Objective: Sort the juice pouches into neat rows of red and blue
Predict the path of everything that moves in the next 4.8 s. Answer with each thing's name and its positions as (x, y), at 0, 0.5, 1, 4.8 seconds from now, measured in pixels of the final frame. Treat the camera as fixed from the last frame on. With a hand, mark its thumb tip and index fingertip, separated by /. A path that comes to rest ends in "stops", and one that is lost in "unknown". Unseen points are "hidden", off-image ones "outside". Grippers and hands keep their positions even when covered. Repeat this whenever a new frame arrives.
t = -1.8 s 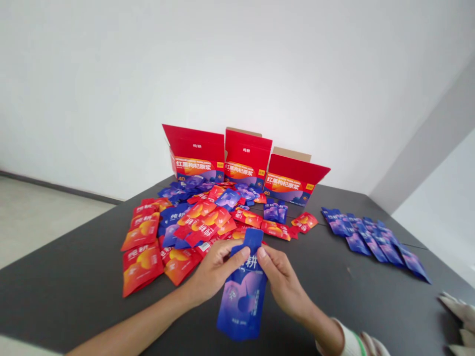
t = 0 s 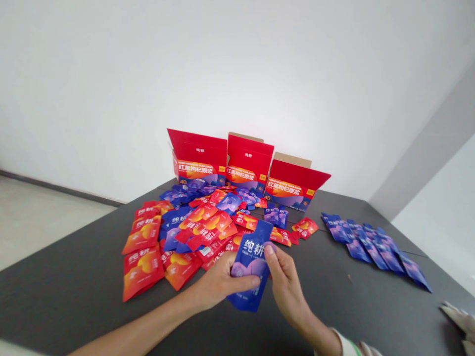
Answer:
blue juice pouch: (251, 267) (253, 264) (250, 265) (420, 266)
left hand: (263, 281)/(258, 277) (266, 287)/(259, 280) (263, 288)/(255, 280) (252, 252)/(254, 243)
right hand: (266, 248)/(262, 268) (265, 249)/(261, 265) (262, 252)/(260, 263) (401, 265)/(410, 268)

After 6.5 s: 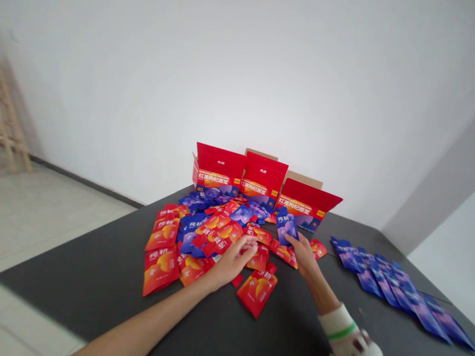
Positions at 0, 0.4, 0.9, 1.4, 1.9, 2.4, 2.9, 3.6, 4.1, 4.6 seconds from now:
blue juice pouch: hidden (257, 262) (258, 288) (261, 297) (262, 299) (270, 281) (289, 265) (347, 272) (356, 281) (354, 288)
left hand: (258, 247)/(261, 244) (261, 249)/(259, 257) (267, 260)/(253, 277) (272, 279)/(254, 289) (273, 282)/(267, 287) (271, 268)/(269, 275) (266, 260)/(263, 267) (266, 266)/(266, 256) stops

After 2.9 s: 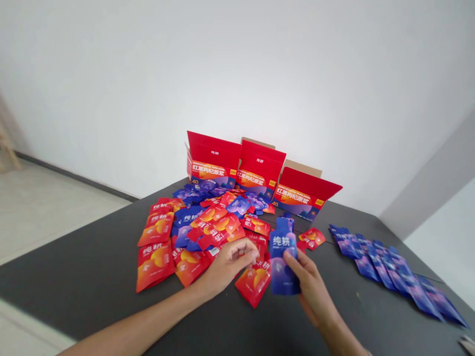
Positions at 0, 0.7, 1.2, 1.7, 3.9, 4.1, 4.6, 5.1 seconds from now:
blue juice pouch: (284, 259) (344, 259) (352, 266) (350, 273) (365, 259) (348, 253) (336, 242) (342, 243)
left hand: (260, 253)/(258, 260) (262, 259)/(262, 249) (262, 259)/(263, 249) (263, 258)/(263, 248) (260, 256)/(262, 245) stops
right hand: (287, 254)/(279, 252) (344, 256)/(348, 260) (354, 261)/(356, 258) (353, 266)/(356, 262) (355, 259)/(363, 266) (340, 252)/(347, 249) (327, 248)/(328, 238) (335, 247)/(339, 239)

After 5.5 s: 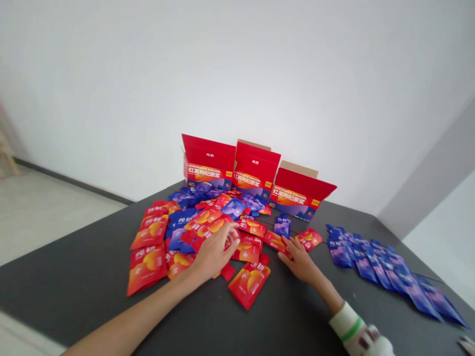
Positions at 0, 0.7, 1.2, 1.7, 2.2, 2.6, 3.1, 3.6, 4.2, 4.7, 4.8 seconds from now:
red juice pouch: (277, 242) (279, 251) (264, 287) (279, 306) (329, 294) (351, 289) (345, 287) stops
red juice pouch: (249, 282) (249, 282) (249, 282) (249, 282) (249, 282) (249, 282) (248, 286) (252, 305) (276, 317) (280, 318) (283, 319)
left hand: (237, 240)/(240, 230) (254, 246)/(263, 259) (264, 277)/(263, 278) (280, 285)/(272, 301) (280, 293)/(278, 292) (252, 275)/(256, 268) (232, 271)/(237, 262) (244, 282)/(249, 271) (269, 271)/(257, 290) (266, 280)/(260, 300) (268, 284)/(262, 301)
right hand: (283, 253)/(284, 238) (291, 256)/(280, 244) (293, 270)/(289, 264) (288, 279)/(287, 291) unknown

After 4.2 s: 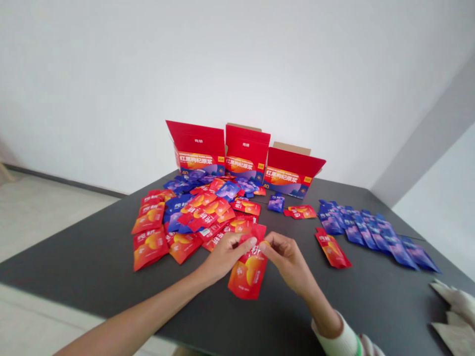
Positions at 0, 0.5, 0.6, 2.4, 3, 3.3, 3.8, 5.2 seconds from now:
red juice pouch: (249, 265) (250, 261) (252, 263) (350, 250) (359, 258) (362, 261) (349, 242) (362, 263)
left hand: (257, 240)/(248, 256) (254, 246)/(250, 263) (256, 249)/(252, 263) (249, 246)/(250, 248) (248, 248)/(252, 237) (248, 248)/(251, 239) (249, 247)/(253, 241) (252, 248)/(252, 246)
right hand: (259, 246)/(261, 255) (261, 246)/(258, 258) (261, 246)/(262, 260) (340, 236)/(345, 230) (332, 244)/(342, 243) (325, 247)/(341, 249) (332, 249)/(344, 254) (361, 257)/(365, 263)

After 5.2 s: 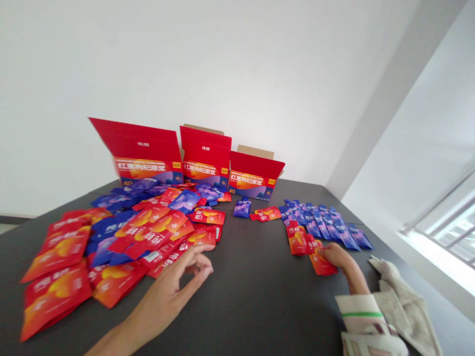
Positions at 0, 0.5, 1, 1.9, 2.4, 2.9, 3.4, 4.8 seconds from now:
red juice pouch: (321, 257) (317, 240) (312, 243) stops
red juice pouch: (266, 214) (266, 214) (266, 214) (266, 214) (257, 213) (196, 267) (183, 308) hidden
left hand: (209, 268)/(210, 265) (209, 270)/(211, 267) (210, 267)/(211, 269) (210, 264)/(214, 253) (208, 261)/(213, 250) (204, 253)/(212, 270) (206, 260)/(203, 282) (216, 274)/(221, 259)
right hand: (320, 250)/(324, 256) (319, 237)/(317, 240) (314, 233)/(313, 232) (272, 224)/(268, 210) (265, 216)/(263, 217) (198, 284)/(192, 288) (212, 264)/(216, 279) unknown

